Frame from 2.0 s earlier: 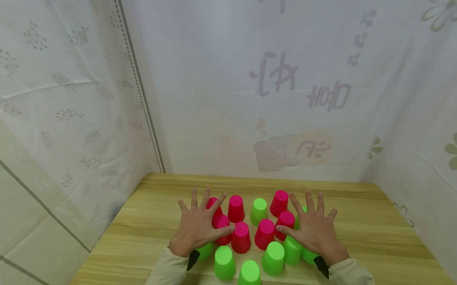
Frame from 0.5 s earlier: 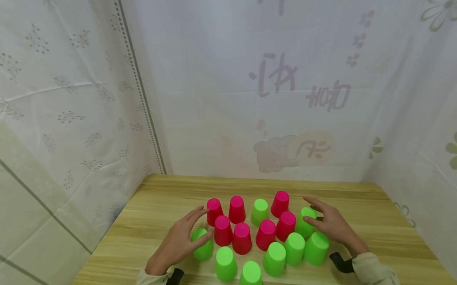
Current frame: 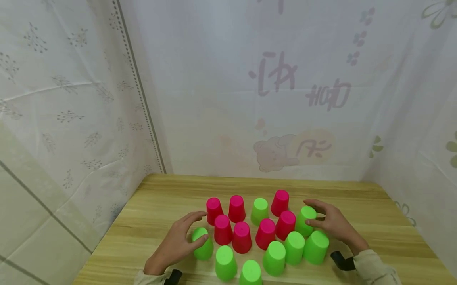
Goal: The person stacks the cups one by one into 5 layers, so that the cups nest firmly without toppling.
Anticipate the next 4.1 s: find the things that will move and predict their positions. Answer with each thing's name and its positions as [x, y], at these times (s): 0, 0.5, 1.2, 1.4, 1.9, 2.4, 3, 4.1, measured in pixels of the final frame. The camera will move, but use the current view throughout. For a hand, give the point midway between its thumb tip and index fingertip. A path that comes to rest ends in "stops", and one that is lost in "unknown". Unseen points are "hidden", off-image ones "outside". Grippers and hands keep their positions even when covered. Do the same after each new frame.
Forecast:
green plastic cup: [306, 221] [306, 220] [305, 214] [306, 210] [306, 201] [304, 192] [299, 186] [295, 184]
left hand: [201, 226] [201, 229] [202, 233] [203, 234] [202, 236] [202, 236] [200, 237] [199, 239]
right hand: [299, 212] [299, 213] [299, 206] [299, 202] [299, 194] [298, 185] [292, 179] [288, 177]

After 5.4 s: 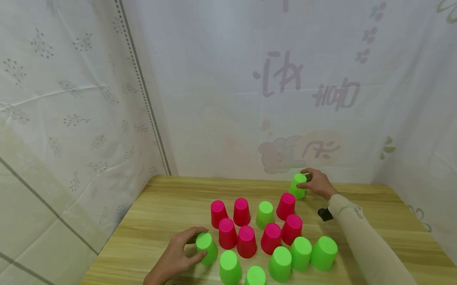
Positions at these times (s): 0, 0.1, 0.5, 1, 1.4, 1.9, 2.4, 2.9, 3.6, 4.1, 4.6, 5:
green plastic cup: [206, 248] [206, 248] [206, 248] [208, 247] [207, 239] [211, 228] [219, 215] [237, 193] [252, 176] [257, 181] [259, 184] [262, 185]
left hand: [202, 244] [202, 244] [202, 245] [203, 243] [202, 234] [206, 223] [214, 208] [233, 187] [250, 169] [255, 174] [257, 177] [259, 179]
right hand: [294, 180] [294, 180] [294, 180] [298, 179] [304, 187] [309, 209] [310, 223] [315, 236] [321, 246] stops

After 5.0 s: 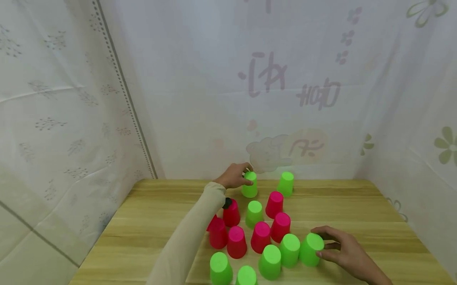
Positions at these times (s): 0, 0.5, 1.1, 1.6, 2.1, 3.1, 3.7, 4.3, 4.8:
green plastic cup: [250, 184] [253, 183] [260, 182] [264, 182] [267, 181] [267, 190] stops
green plastic cup: [311, 249] [311, 249] [311, 249] [311, 249] [311, 249] [311, 248] [310, 246] [308, 230] [307, 213]
left hand: [247, 179] [251, 178] [258, 177] [262, 178] [264, 179] [262, 174] [236, 174] [216, 191] [205, 203]
right hand: [308, 242] [308, 242] [309, 243] [308, 242] [308, 241] [307, 242] [307, 239] [305, 225] [304, 207]

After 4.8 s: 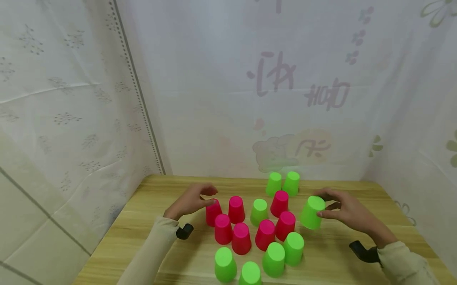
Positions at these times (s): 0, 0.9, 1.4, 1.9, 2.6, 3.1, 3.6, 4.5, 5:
green plastic cup: [313, 212] [293, 186] [278, 178] [266, 178] [260, 182] [258, 185] stops
left hand: [212, 199] [210, 206] stops
right hand: [309, 206] [290, 180] [275, 171] [261, 171] [254, 176] [253, 180] [252, 181] [253, 179] [257, 174]

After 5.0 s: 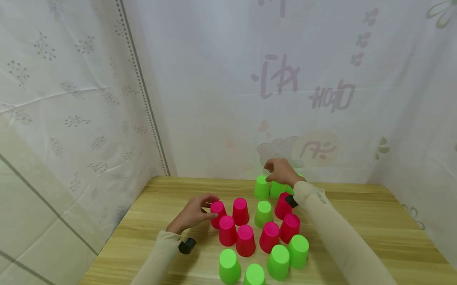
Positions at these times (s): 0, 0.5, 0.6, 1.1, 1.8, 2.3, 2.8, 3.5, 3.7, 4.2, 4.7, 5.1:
pink plastic cup: [218, 214] [218, 215] [218, 214] [217, 211] [220, 202] [227, 195] [238, 189] [243, 185] stops
left hand: [213, 209] [212, 210] [212, 210] [210, 205] [214, 196] [221, 189] [232, 184] [237, 180] [237, 179] [239, 180] [239, 182] [232, 183]
right hand: [261, 176] [268, 175] [270, 177] [281, 188] [287, 211] [290, 223] [296, 234] [293, 243] stops

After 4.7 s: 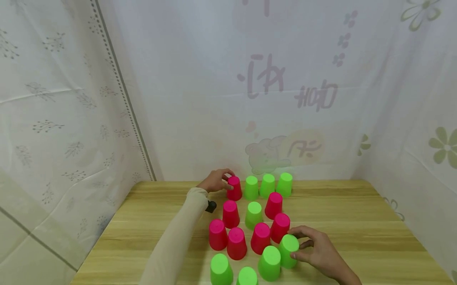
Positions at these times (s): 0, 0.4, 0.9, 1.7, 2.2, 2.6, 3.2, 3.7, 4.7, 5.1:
green plastic cup: [288, 251] [289, 251] [289, 249] [304, 228] [303, 210] [302, 198] [302, 191] [301, 187] stops
pink plastic cup: [218, 234] [218, 234] [218, 234] [218, 234] [218, 234] [218, 234] [218, 235] [214, 232] [218, 199] [226, 189]
left hand: [228, 183] [221, 185] [217, 192] [215, 219] [217, 225] [214, 232] [213, 234] [209, 228] [214, 195] [221, 185]
right hand: [283, 245] [284, 246] [284, 244] [298, 221] [298, 203] [297, 191] [298, 184] [297, 181] [300, 177] [297, 180]

